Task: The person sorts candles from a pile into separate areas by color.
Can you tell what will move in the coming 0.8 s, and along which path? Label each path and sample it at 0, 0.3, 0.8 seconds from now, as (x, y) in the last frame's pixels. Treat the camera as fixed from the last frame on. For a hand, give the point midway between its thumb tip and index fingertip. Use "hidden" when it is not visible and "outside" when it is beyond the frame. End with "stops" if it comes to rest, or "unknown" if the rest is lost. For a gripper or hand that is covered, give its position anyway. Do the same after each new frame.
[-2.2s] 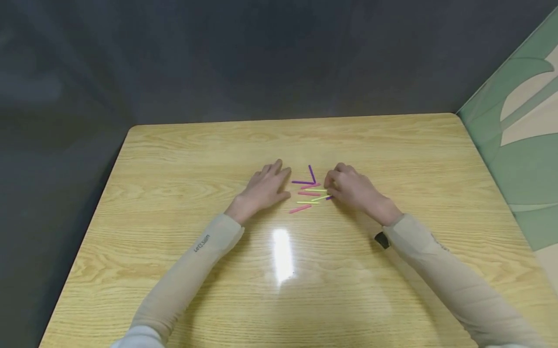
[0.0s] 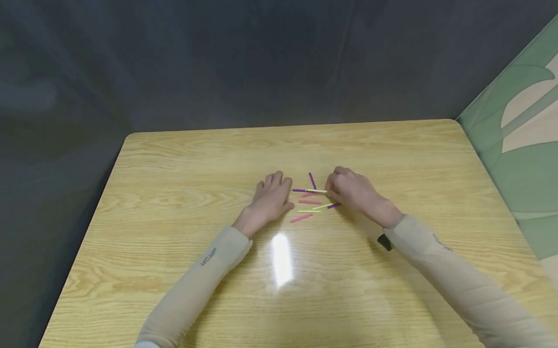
yellow candle: (316, 191) (317, 180) (319, 171)
right hand: (337, 191) (337, 182) (338, 173)

